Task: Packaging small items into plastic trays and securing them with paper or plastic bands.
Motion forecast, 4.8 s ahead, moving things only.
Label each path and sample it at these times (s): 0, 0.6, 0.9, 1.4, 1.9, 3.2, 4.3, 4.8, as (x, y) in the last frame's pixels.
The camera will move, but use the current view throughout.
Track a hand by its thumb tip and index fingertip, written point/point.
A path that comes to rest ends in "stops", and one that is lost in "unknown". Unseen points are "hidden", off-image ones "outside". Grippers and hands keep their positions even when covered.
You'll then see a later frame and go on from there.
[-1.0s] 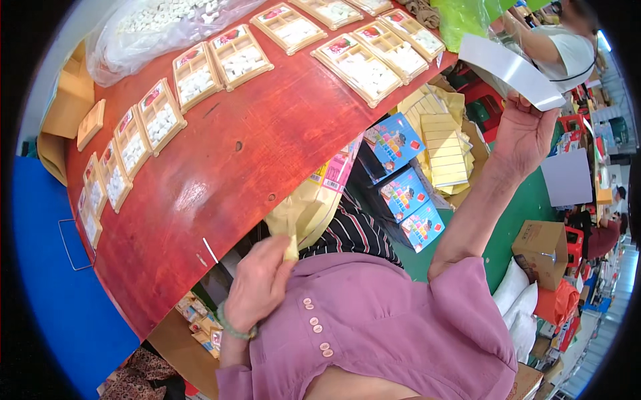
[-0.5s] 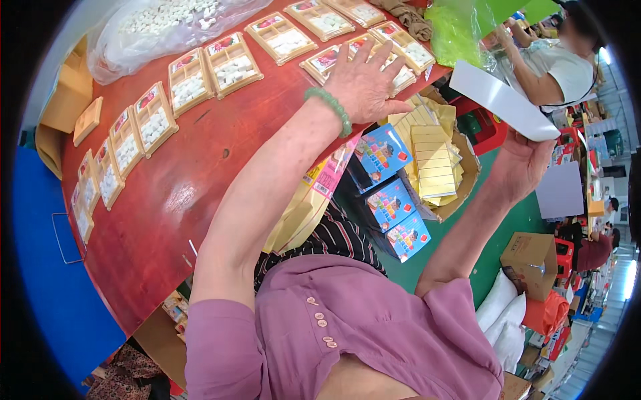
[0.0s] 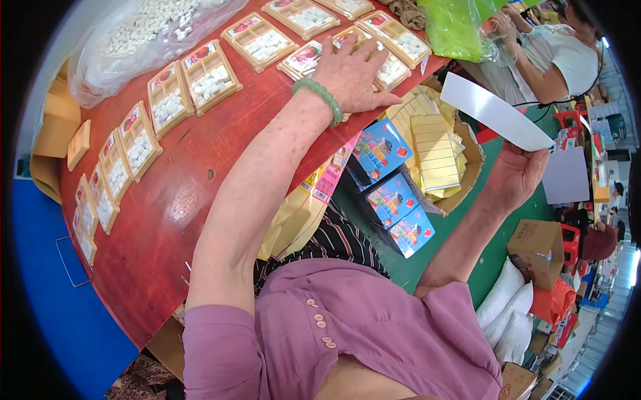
yellow printed label strip with white back: (498, 111) (482, 119) (451, 116) (324, 135) (281, 115) (326, 82) (176, 177) (134, 271)
tan plastic tray of white pieces: (319, 75) (278, 109) (226, 158) (181, 201) (177, 211) (146, 247) stops
tan plastic tray of white pieces: (374, 58) (337, 79) (278, 123) (222, 167) (218, 174) (226, 165) (221, 172) (221, 172)
left hand: (394, 98)/(381, 50) (360, 124)/(345, 69) (303, 175)/(286, 113) (249, 219)/(227, 154) (243, 227)/(212, 154) (255, 212)/(243, 161) (123, 314)/(136, 245) (138, 319)/(139, 311)
right hand: (545, 154)/(540, 134) (532, 156)/(526, 135) (507, 144)/(498, 121) (407, 118)/(393, 112) (388, 80)/(363, 63) (425, 66)/(395, 45) (220, 179)/(196, 103) (174, 318)/(172, 320)

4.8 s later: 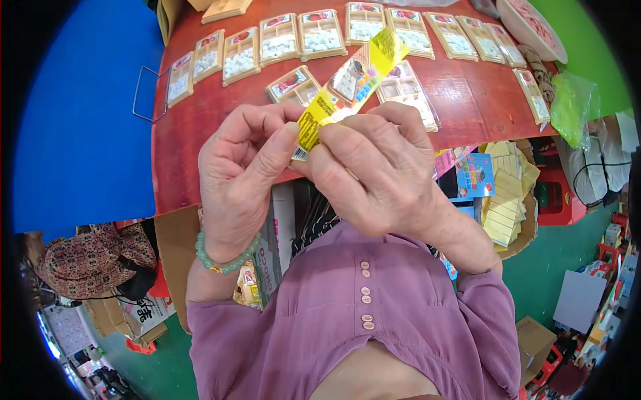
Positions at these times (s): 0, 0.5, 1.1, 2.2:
yellow printed label strip with white back: (351, 86) (318, 62) (332, 106) (297, 96)
left hand: (289, 131)/(290, 129) (276, 137)/(276, 131) (271, 145)/(272, 139) (271, 112)/(253, 103)
right hand: (324, 163)/(333, 159) (303, 156)/(308, 141) (385, 63)/(385, 53) (327, 68)/(344, 64)

